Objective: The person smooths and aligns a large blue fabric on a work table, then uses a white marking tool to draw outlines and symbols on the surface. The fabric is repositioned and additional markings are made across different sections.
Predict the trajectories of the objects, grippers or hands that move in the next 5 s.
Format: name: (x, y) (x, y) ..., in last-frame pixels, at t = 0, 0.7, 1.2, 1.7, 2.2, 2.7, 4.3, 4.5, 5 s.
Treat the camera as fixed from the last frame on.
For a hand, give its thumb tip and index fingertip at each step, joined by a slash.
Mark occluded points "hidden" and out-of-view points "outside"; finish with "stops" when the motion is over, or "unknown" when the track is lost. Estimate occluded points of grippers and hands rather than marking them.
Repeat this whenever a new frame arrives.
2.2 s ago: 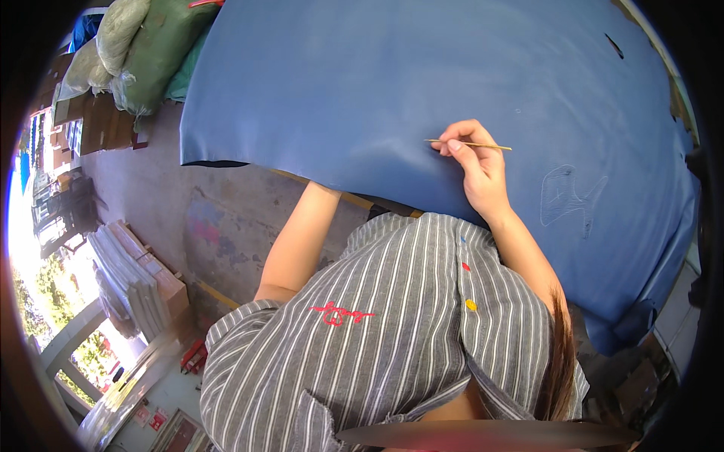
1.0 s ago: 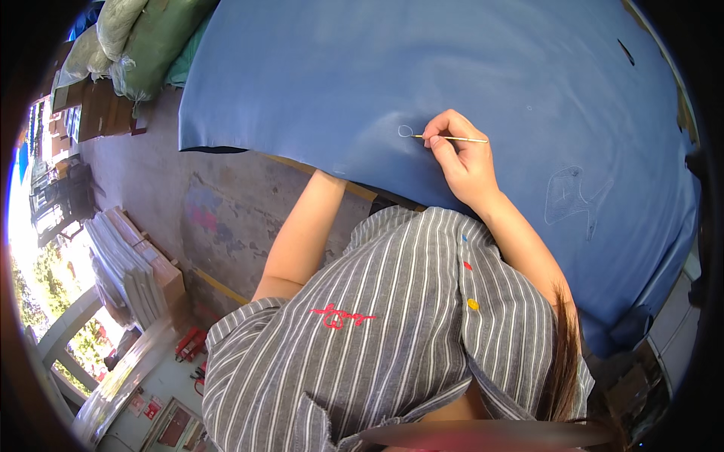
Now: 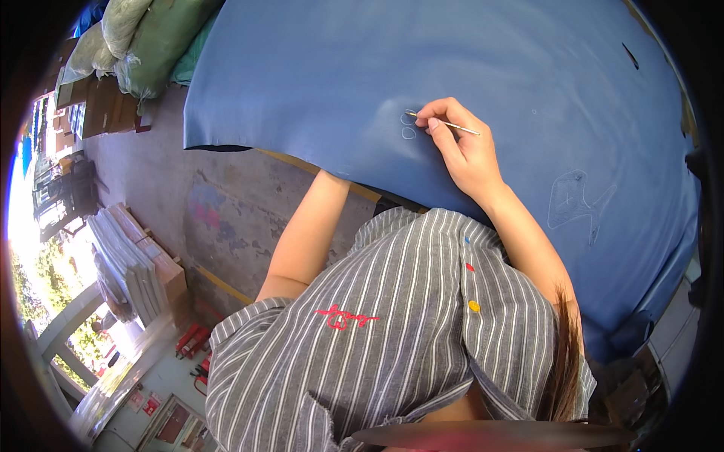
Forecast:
thin gold marking pen: (443, 123) (429, 139) (456, 128) (507, 120) (461, 117) (468, 109) (565, 155) (558, 156) (476, 147)
right hand: (432, 124)/(429, 124) (416, 138)/(411, 137) (448, 123)/(435, 122) (495, 111)/(485, 109) (452, 114)/(447, 117) (458, 108)/(455, 112) (563, 144)/(559, 130) (552, 142)/(549, 133) (467, 135)/(465, 136)

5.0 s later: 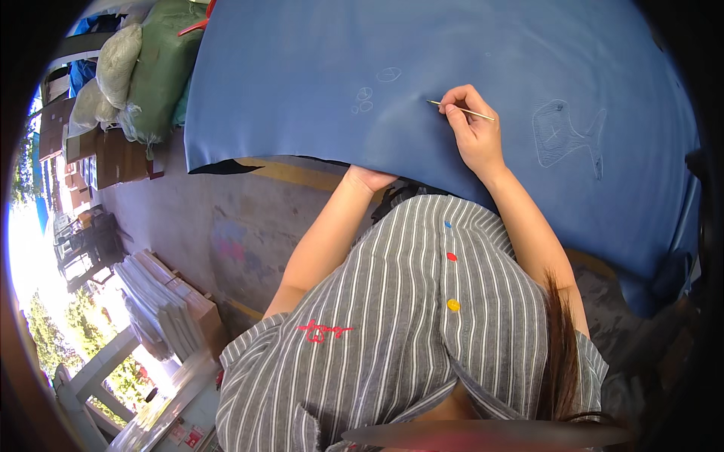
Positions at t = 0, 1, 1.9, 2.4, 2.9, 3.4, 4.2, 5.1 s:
large blue leather sheet: (441, 79) (466, 97) (548, 125) (645, 196) (695, 244) (697, 215) (697, 204) (692, 184)
thin gold marking pen: (462, 110) (589, 177) (622, 257) hidden hidden hidden hidden hidden
left hand: (377, 118)/(405, 116) (429, 154)/(464, 175) (525, 210)/(534, 223) (621, 266)/(630, 248) (699, 266)/(686, 264) (676, 262)/(684, 234) (685, 241)/(690, 221) (679, 276)/(676, 276)
right hand: (449, 100)/(448, 102) (588, 166)/(585, 158) (624, 250)/(623, 242) (610, 324)/(612, 310) (590, 321)/(588, 315) (561, 334)/(559, 335) (689, 216)/(690, 211) unknown

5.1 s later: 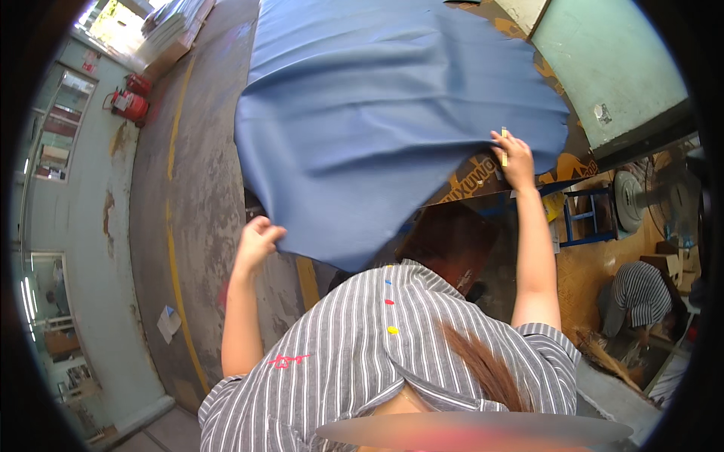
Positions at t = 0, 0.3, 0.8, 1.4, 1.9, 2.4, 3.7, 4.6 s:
large blue leather sheet: (373, 85) (413, 98) (437, 72) (442, 58) (442, 58) (442, 58) (359, 123) (345, 110)
thin gold marking pen: (503, 148) (537, 161) (533, 160) (537, 149) (542, 152) (485, 135) hidden (357, 102)
left hand: (284, 231)/(281, 228) (348, 277)/(329, 280) (421, 229)/(423, 226) (604, 289)/(639, 267) (639, 282)/(651, 236) (521, 227)/(526, 133) (244, 183)/(247, 189) (278, 241)/(272, 220)
right hand: (494, 147)/(495, 134) (525, 155)/(527, 144) (523, 160)/(522, 156) (519, 147)/(531, 145) (525, 149)/(536, 146) (468, 140)/(483, 131) (540, 129)/(554, 125) (359, 96)/(358, 100)

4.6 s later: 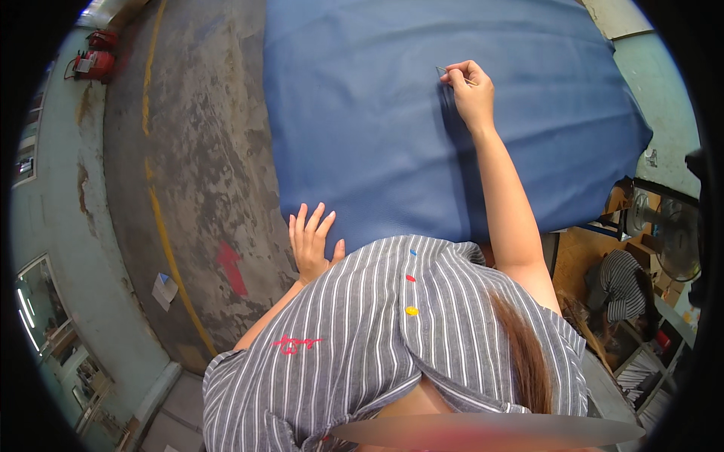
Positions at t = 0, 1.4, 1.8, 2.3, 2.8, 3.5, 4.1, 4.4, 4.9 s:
large blue leather sheet: (436, 90) (436, 90) (436, 90) (436, 90) (436, 90) (436, 90) (436, 90) (436, 90) (421, 113)
thin gold marking pen: (446, 76) (395, 127) (353, 66) (314, 35) (298, 68) (317, 121) (360, 73) (401, 82) (467, 147)
left hand: (340, 240)/(331, 215) (347, 237)/(343, 218) (355, 238)/(349, 219) (357, 237)/(356, 225) (355, 238)/(356, 228) (292, 188)/(289, 177) (284, 178)/(280, 166) (273, 166)/(298, 158) (257, 155)/(308, 147)
right hand: (452, 70)/(446, 73) (396, 119)/(394, 123) (343, 68)/(339, 74) (310, 29)/(300, 34) (294, 65)/(292, 71) (306, 121)/(302, 122) (351, 71)/(341, 73) (403, 76)/(390, 76) (463, 140)/(453, 137)

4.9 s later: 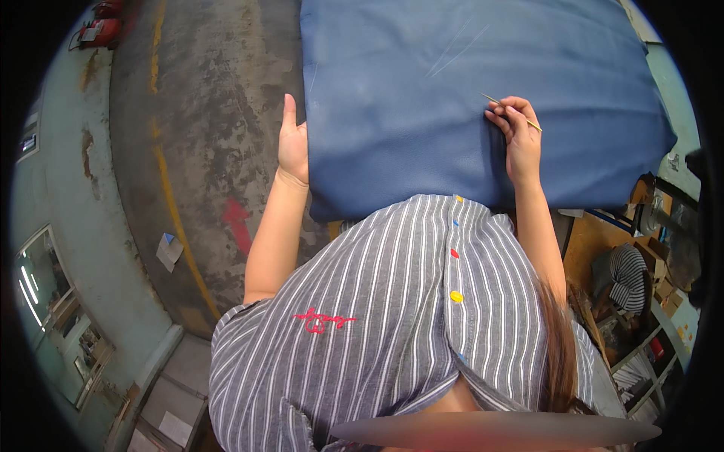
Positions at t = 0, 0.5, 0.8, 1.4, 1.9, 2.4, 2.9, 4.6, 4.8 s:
large blue leather sheet: (464, 73) (463, 78) (469, 77) (474, 60) (463, 57) (457, 66) (460, 55) (476, 115) (475, 112)
thin gold marking pen: (512, 113) (414, 120) (369, 116) (389, 43) (352, 26) (372, 93) (383, 160) (376, 159) (372, 170)
left hand: (287, 98)/(346, 92) (288, 118)/(344, 114) (306, 126)/(340, 120) (302, 124)/(349, 116) (280, 134)/(350, 120) (274, 134)/(349, 119) (272, 134)/(348, 120) (271, 227)/(342, 195) (270, 229)/(335, 191)
right hand: (510, 105)/(500, 101) (411, 118)/(395, 112) (359, 115)/(353, 116) (380, 40)/(367, 40) (349, 22)/(339, 29) (370, 86)/(362, 93) (373, 150)/(369, 156) (369, 160)/(363, 159) (367, 176)/(361, 171)

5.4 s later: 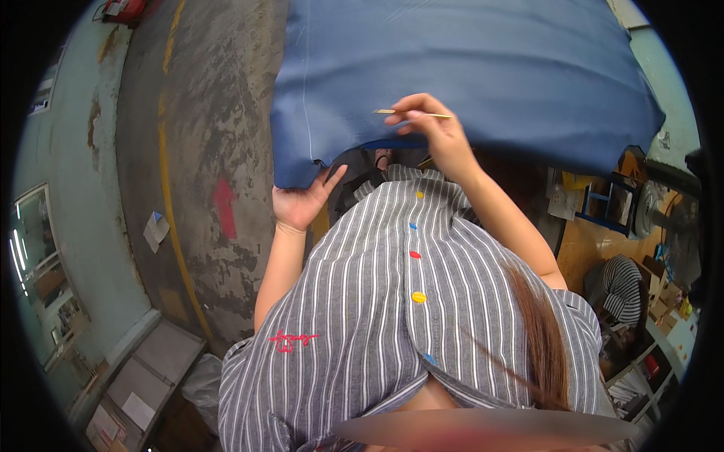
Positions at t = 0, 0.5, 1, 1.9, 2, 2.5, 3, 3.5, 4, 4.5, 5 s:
large blue leather sheet: (458, 51) (479, 57) (485, 52) (473, 66) (472, 62) (472, 17) stops
thin gold marking pen: (414, 113) (553, 144) (560, 80) (547, 118) (546, 126) (563, 110) (564, 110) (565, 129) (578, 79) (539, 23) (554, 50)
left hand: (275, 160)/(314, 137) (354, 141)/(385, 131) (406, 143)/(423, 146) (398, 142)/(411, 146) (400, 144)/(412, 149) (430, 164)/(434, 168) (504, 208)/(498, 214) (503, 237)/(514, 239) (493, 258)/(494, 254) (483, 280)/(480, 272) (488, 281)/(484, 273)
right hand: (412, 113)/(397, 113) (554, 137)/(545, 129) (559, 71)/(544, 69) (544, 108)/(532, 117) (544, 116)/(531, 125) (562, 108)/(557, 98) (554, 105)/(556, 102) (561, 122)/(564, 115) (584, 75)/(568, 66) (541, 13)/(523, 24) (548, 35)/(540, 55)

